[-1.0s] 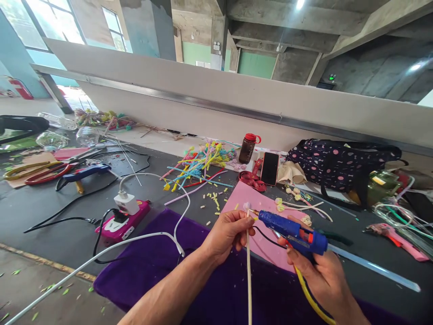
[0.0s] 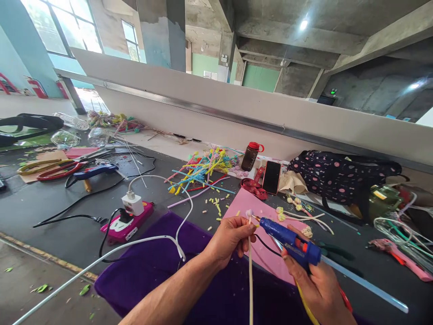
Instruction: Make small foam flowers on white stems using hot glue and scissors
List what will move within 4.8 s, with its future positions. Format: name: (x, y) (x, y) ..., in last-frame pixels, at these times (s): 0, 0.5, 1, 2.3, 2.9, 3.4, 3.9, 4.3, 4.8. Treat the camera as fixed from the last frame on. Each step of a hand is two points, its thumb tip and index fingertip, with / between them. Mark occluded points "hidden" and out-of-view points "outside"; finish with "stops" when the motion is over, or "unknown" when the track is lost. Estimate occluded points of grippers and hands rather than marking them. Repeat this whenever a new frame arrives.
blue hot glue gun: (291, 242) (288, 241) (286, 243) (272, 226) (270, 234) (263, 228) stops
white stem with small flower: (251, 273) (250, 272) (249, 272) (246, 276) (245, 283) (248, 287) (225, 284) (222, 282) (221, 284)
left hand: (257, 225)/(254, 233) (258, 225)/(253, 233) (258, 225)/(254, 233) (258, 226)/(253, 235) (263, 235)/(258, 242) (271, 247)/(264, 254) (270, 253)/(266, 263) (269, 259)/(266, 268) (269, 261)/(265, 269)
right hand: (286, 261)/(289, 230) (284, 259)/(285, 231) (283, 260)/(283, 232) (273, 232)/(271, 237) (275, 238)/(273, 230) (273, 253)/(272, 253) (282, 246)/(280, 248) (281, 252)/(274, 252) (280, 254)/(271, 253)

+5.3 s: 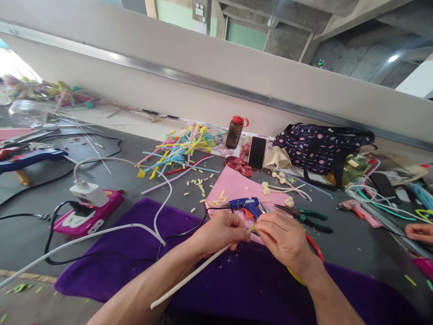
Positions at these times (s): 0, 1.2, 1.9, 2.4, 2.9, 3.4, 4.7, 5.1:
blue hot glue gun: (247, 206) (247, 206) (247, 206) (247, 206) (247, 206) (247, 206) (247, 205) (258, 195)
white stem with small flower: (202, 266) (198, 258) (198, 257) (202, 258) (220, 253) (234, 254) (202, 258) (209, 258)
left hand: (251, 236)/(248, 243) (251, 234)/(251, 248) (251, 232)/(251, 245) (251, 223)/(252, 236) (245, 211)/(249, 218) (251, 215)/(256, 223) (220, 199)/(219, 205) (225, 200)/(225, 204)
right hand: (261, 229)/(252, 230) (260, 245)/(253, 230) (261, 243)/(255, 231) (272, 233)/(266, 207) (260, 229)/(254, 227) (242, 236)/(237, 243) (253, 216)/(257, 216) (266, 209)/(265, 205)

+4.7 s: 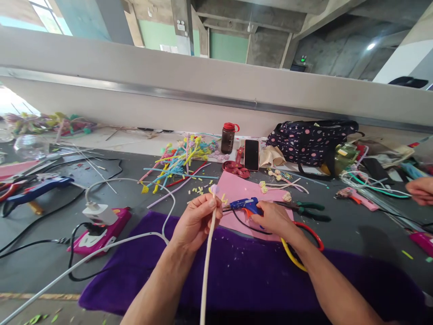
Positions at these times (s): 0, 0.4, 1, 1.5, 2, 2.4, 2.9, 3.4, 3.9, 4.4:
blue hot glue gun: (246, 205) (256, 195) (275, 187) (269, 204) (268, 208) (266, 208) (264, 209) (264, 209) (256, 192) (245, 189)
white stem with small flower: (208, 255) (214, 255) (220, 253) (224, 250) (225, 250) (225, 249) (225, 249) (224, 248) (222, 248) (220, 250)
left hand: (217, 203)/(218, 208) (222, 202)/(223, 206) (229, 202)/(229, 208) (230, 201)/(231, 208) (229, 201)/(229, 211) (230, 202)/(229, 210) (230, 201)/(230, 209) (229, 201)/(229, 210) (224, 197)/(224, 207) (221, 195)/(222, 206)
right hand: (253, 215)/(257, 214) (264, 206)/(263, 203) (271, 204)/(265, 199) (271, 222)/(262, 214) (270, 227)/(262, 220) (269, 225)/(262, 222) (266, 227)/(262, 219) (267, 227)/(261, 218) (264, 201)/(262, 204) (248, 197)/(248, 197)

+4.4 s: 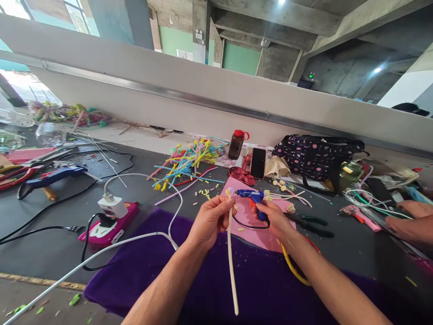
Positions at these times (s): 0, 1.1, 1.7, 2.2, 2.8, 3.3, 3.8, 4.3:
white stem with small flower: (230, 253) (230, 250) (239, 259) (241, 259) (243, 260) (241, 258) stops
small yellow petal piece: (240, 229) hidden (258, 213) (254, 216) (252, 217) stops
left hand: (233, 199)/(233, 210) (235, 200)/(233, 208) (248, 212)/(247, 222) (249, 213)/(249, 223) (249, 214)/(248, 225) (250, 213)/(248, 224) (252, 217)/(249, 227) (253, 216)/(248, 225)
right hand: (255, 204)/(254, 204) (240, 231)/(241, 234) (259, 216)/(255, 208) (256, 219)/(253, 210) (265, 208)/(259, 207) (254, 221)/(252, 221) (256, 221)/(255, 224) (252, 223)/(252, 221)

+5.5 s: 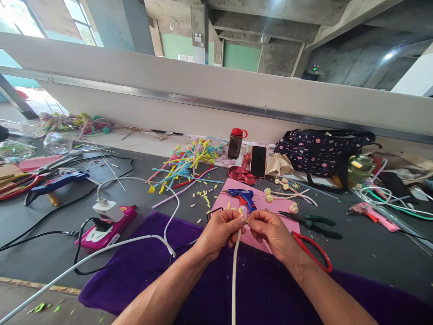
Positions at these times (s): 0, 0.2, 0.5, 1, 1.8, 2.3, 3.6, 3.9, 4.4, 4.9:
white stem with small flower: (235, 265) (231, 268) (231, 268) (230, 269) (216, 272) (207, 277) (201, 274) (201, 274) (200, 275) (205, 274)
small yellow petal piece: (246, 221) (247, 223) (249, 225) (250, 228) (251, 221) (251, 226) (251, 234) (252, 237) (252, 240) (251, 224)
left hand: (247, 217)/(243, 228) (247, 219)/(243, 228) (249, 222)/(244, 231) (250, 223)/(244, 231) (249, 225)/(242, 237) (251, 233)/(243, 243) (252, 241)/(245, 249) (252, 244)/(245, 252) (253, 246)/(245, 254) (250, 231)/(250, 239)
right hand: (249, 223)/(250, 224) (250, 225)/(248, 225) (251, 227)/(251, 227) (251, 228)/(252, 231) (256, 223)/(254, 225) (257, 225)/(254, 227) (254, 231)/(254, 236) (256, 234)/(255, 238) (257, 237)/(255, 241) (270, 216)/(262, 214)

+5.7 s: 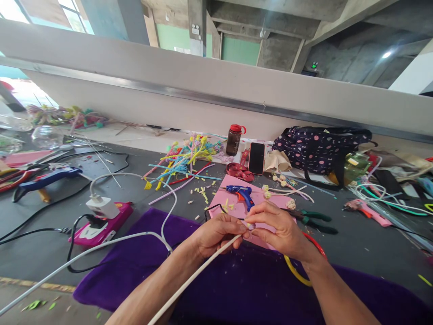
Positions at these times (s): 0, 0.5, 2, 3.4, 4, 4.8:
white stem with small flower: (199, 271) (200, 269) (226, 258) (218, 267) (221, 265) (213, 248)
left hand: (246, 230)/(249, 237) (246, 228)/(248, 236) (245, 214)/(246, 226) (250, 225)/(246, 237) (245, 219)/(247, 227) (222, 197)/(225, 202)
right hand: (253, 232)/(245, 223) (252, 230)/(245, 223) (239, 227)/(239, 235) (251, 235)/(245, 214) (254, 219)/(251, 206) (244, 209)/(240, 213)

